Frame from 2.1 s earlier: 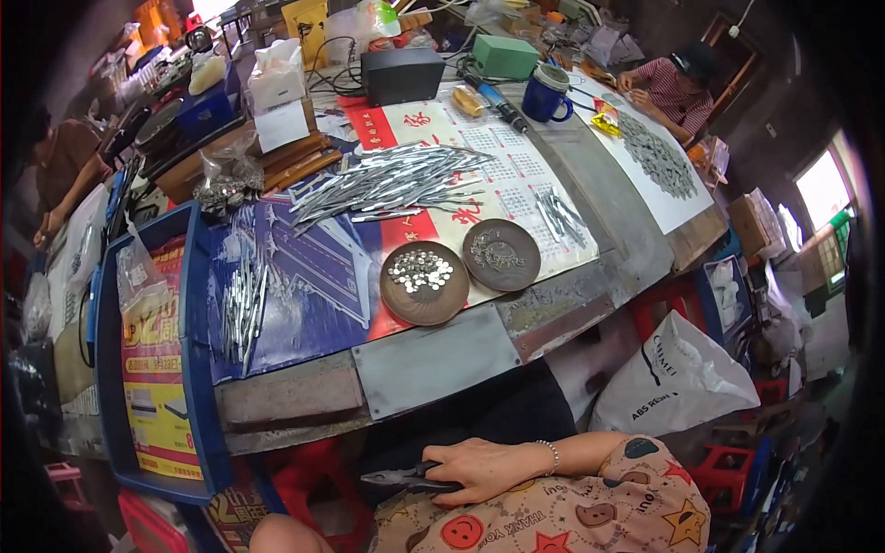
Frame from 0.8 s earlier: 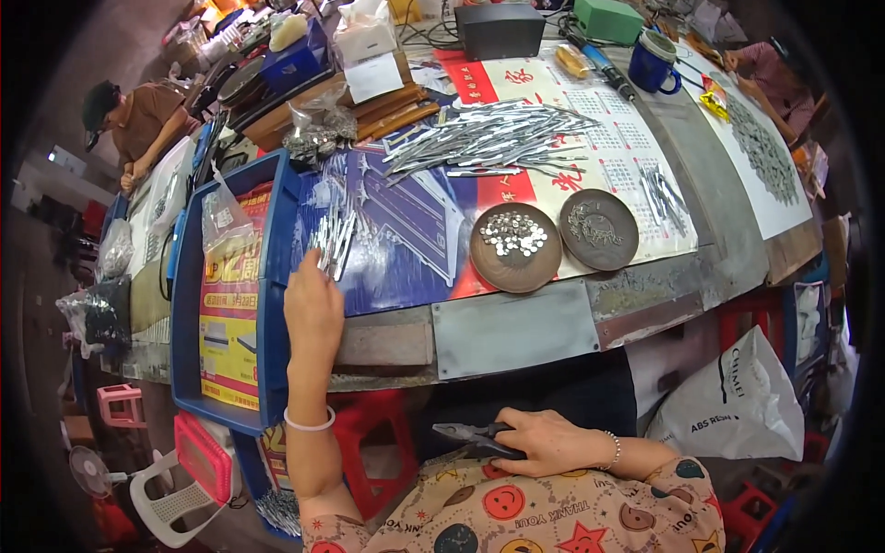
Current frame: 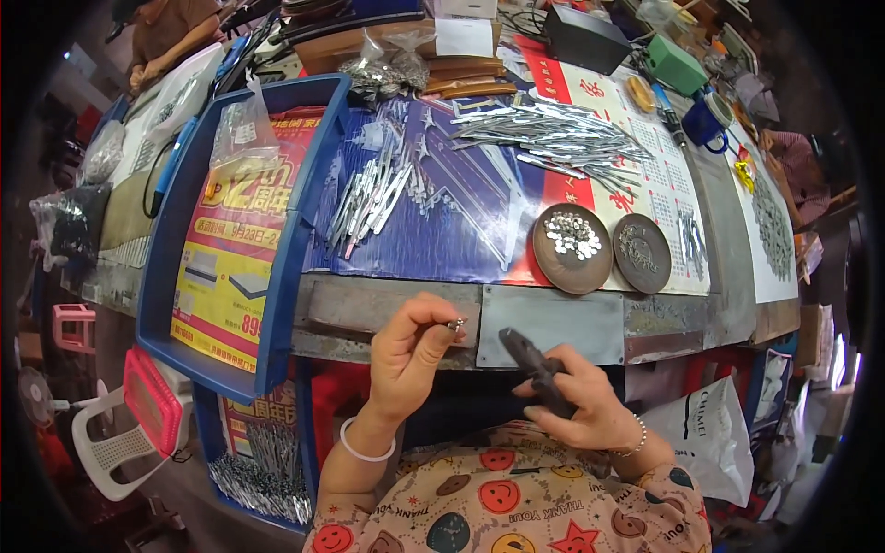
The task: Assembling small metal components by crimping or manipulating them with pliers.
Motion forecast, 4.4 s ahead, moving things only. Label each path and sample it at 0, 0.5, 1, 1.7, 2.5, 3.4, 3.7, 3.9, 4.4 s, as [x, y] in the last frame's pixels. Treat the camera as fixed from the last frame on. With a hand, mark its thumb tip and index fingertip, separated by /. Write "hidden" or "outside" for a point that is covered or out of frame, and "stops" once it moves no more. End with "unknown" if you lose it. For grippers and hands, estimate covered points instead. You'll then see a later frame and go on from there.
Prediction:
black pliers: [535, 368] [519, 353] [535, 364] [528, 404] [524, 408] [516, 423] [533, 419] [506, 420] [500, 430]
thin silver metal piece: [455, 325] [451, 330] [447, 334] [486, 385] [480, 378] [479, 387] hidden hidden hidden
left hand: [451, 333]/[459, 317] [467, 334]/[465, 325] [446, 341]/[445, 333] [482, 378]/[486, 381] [477, 377]/[477, 380] [473, 388]/[473, 389] [346, 413]/[348, 413] [244, 431]/[246, 432] [241, 434]/[239, 434]
right hand: [529, 416]/[534, 396] [549, 402]/[555, 367] [545, 413]/[563, 389] [553, 444]/[553, 413] [550, 473]/[537, 435] [548, 476]/[528, 453] [553, 460]/[551, 439] [536, 448]/[536, 433] [530, 458]/[531, 441]

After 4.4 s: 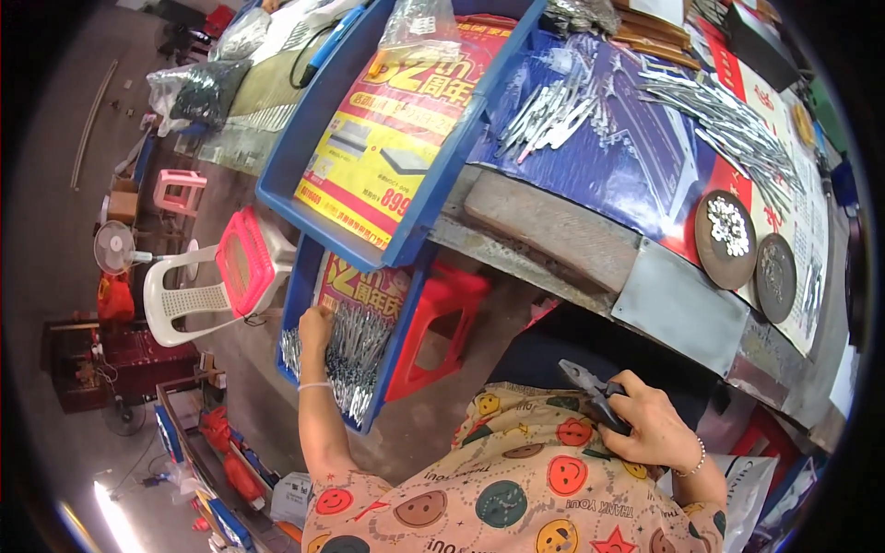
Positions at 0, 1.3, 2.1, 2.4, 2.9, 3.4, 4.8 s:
black pliers: [595, 393] [632, 385] [709, 360] [694, 345] [649, 347] [641, 357] [638, 358]
thin silver metal piece: hidden [611, 197] [636, 276] [625, 279] [618, 284] [623, 309] [627, 308]
left hand: [328, 314]/[326, 313] [600, 215]/[599, 196] [630, 275]/[633, 267] [624, 279]/[625, 268] [609, 282]/[614, 284] [619, 304]/[619, 310] [621, 307]/[617, 313]
right hand: [609, 434]/[617, 417] [626, 429]/[630, 416] [683, 375]/[708, 357] [677, 368]/[698, 332] [650, 398]/[668, 373] [644, 416]/[662, 384] [646, 408]/[662, 394]

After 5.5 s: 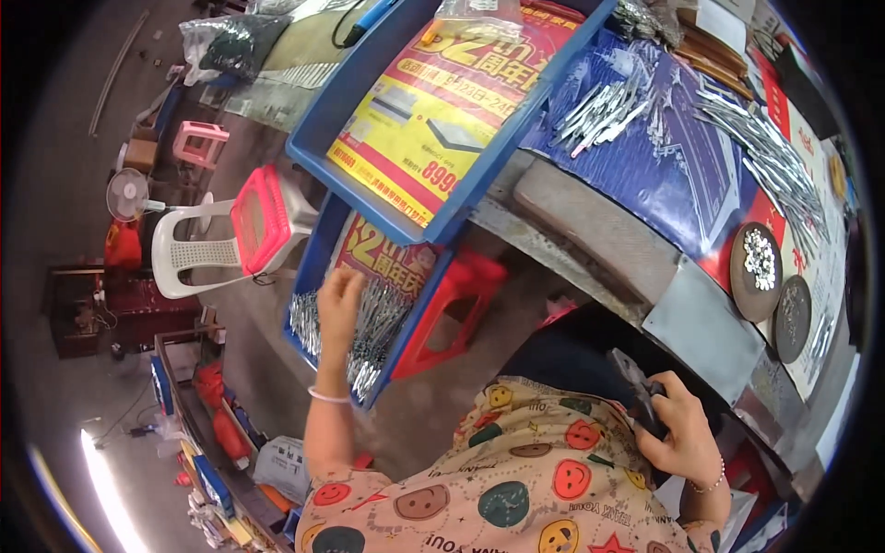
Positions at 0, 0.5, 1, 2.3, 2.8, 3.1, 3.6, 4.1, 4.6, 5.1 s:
black pliers: [637, 388] [626, 390] [627, 402] [686, 364] [701, 313] [695, 307] [691, 351] [668, 366] [663, 370] [661, 374]
thin silver metal piece: hidden hidden hidden [680, 271] [673, 268] [668, 267] [661, 264] [661, 315] [666, 321] [657, 316]
left hand: [363, 278]/[364, 280] [348, 282]/[345, 279] [641, 183]/[638, 175] [674, 273]/[675, 261] [671, 288]/[668, 276] [667, 283]/[665, 272] [661, 270]/[658, 263] [662, 305]/[658, 312] [665, 315]/[660, 321] [657, 311]/[652, 316]
right hand: [642, 433]/[649, 417] [623, 436]/[640, 421] [622, 448]/[634, 431] [664, 402]/[690, 396] [698, 379]/[722, 368] [697, 382]/[720, 357] [682, 400]/[704, 383] [662, 424]/[683, 400] [663, 422]/[682, 402] [652, 433]/[669, 399]

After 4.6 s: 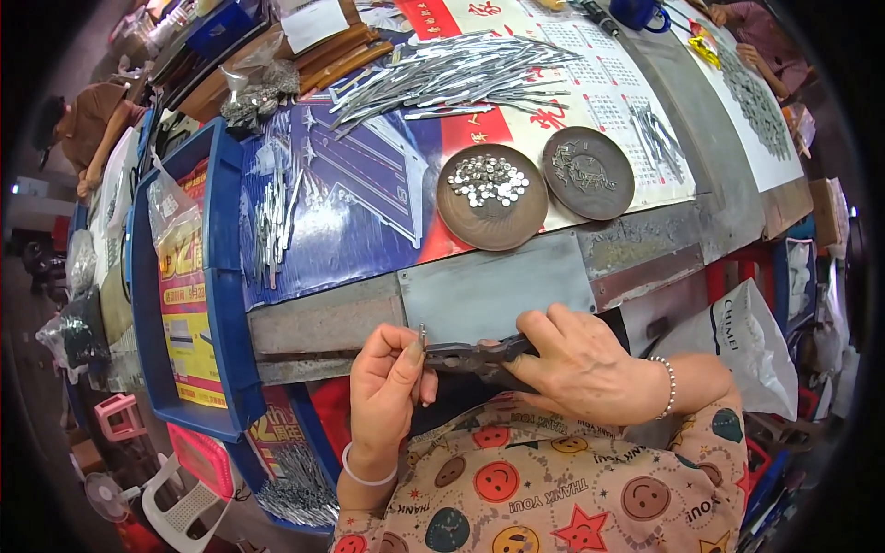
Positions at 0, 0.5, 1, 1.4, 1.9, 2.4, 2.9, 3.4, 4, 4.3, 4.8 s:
black pliers: [481, 362] [482, 368] [477, 364] [475, 363] [477, 366] [494, 379] [476, 388] [474, 393] [515, 382] [509, 380] [490, 396]
thin silver metal piece: [422, 344] [409, 349] [417, 352] [415, 347] [418, 348] [379, 380] hidden hidden hidden hidden hidden
left hand: [412, 345]/[418, 348] [403, 348]/[408, 351] [409, 349]/[412, 355] [406, 350]/[413, 356] [410, 346]/[413, 351] [364, 392]/[387, 383] [276, 447]/[274, 445] [277, 461]/[272, 459] [344, 189]/[337, 179] [350, 158]/[338, 152] [324, 184]/[325, 180]
right hand: [529, 395]/[527, 368] [521, 415]/[512, 377] [523, 402]/[521, 375] [525, 395]/[529, 377] [519, 406]/[521, 382] [523, 431]/[511, 410] [504, 431]/[501, 409] [502, 429]/[503, 406] [536, 419]/[533, 396] [537, 413]/[530, 396] [514, 433]/[519, 408]

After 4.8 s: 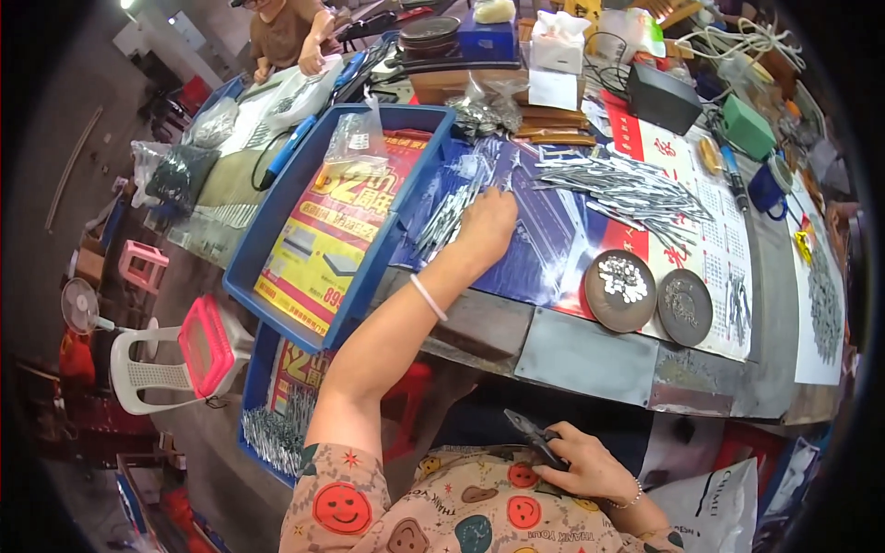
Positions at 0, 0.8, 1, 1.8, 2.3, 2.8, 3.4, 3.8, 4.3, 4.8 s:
black pliers: [535, 437] [534, 433] [529, 430] [567, 371] [537, 352] [546, 391] [547, 400] [549, 403] [546, 407] [544, 409]
thin silver metal piece: hidden [494, 288] [480, 297] [514, 323] [505, 330] [495, 336] [511, 370] stops
left hand: [501, 214]/[501, 210] [487, 300]/[511, 268] [484, 304]/[496, 278] [509, 330]/[515, 317] [505, 343]/[506, 334] [486, 340]/[492, 339] [507, 361]/[512, 365] [515, 363]/[516, 367] [511, 363]/[510, 368] [514, 368]/[514, 374]
right hand: [539, 473]/[550, 458] [537, 469]/[544, 455] [531, 466]/[540, 455] [549, 413]/[572, 400] [559, 402]/[564, 372] [556, 432]/[573, 414] [563, 450]/[580, 428] [559, 448]/[576, 427] [553, 454]/[566, 426] [555, 449]/[573, 436]

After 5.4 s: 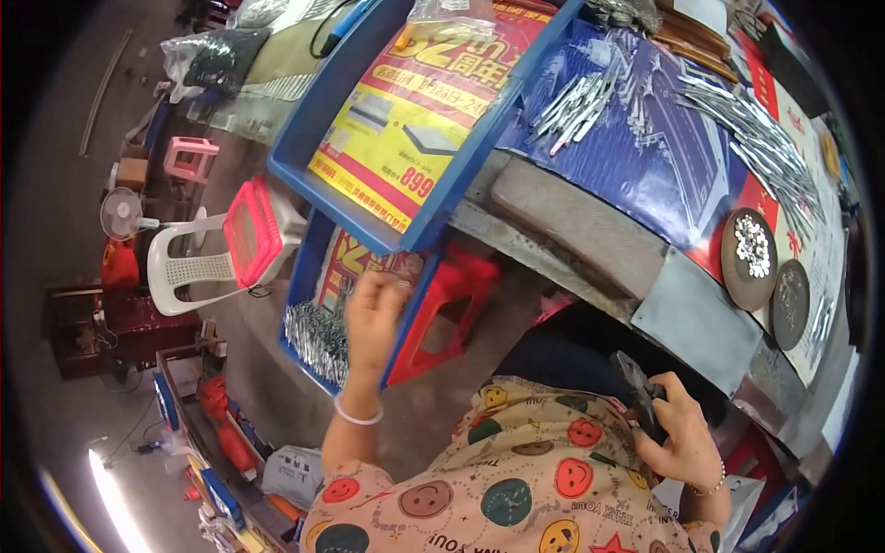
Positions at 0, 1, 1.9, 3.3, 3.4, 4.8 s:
black pliers: [639, 391] [623, 396] [630, 400] [696, 333] [708, 347] [660, 358]
thin silver metal piece: hidden hidden [625, 103] [654, 277] [655, 276] [656, 311]
left hand: [398, 285]/[400, 284] [593, 197]/[594, 183] [613, 137]/[608, 132] [652, 278]/[655, 270] [651, 279]/[654, 270] [656, 303]/[652, 309]
right hand: [639, 436]/[648, 423] [621, 445]/[632, 429] [621, 444]/[630, 429] [680, 381]/[705, 367] [686, 386]/[712, 372] [659, 419]/[684, 401]

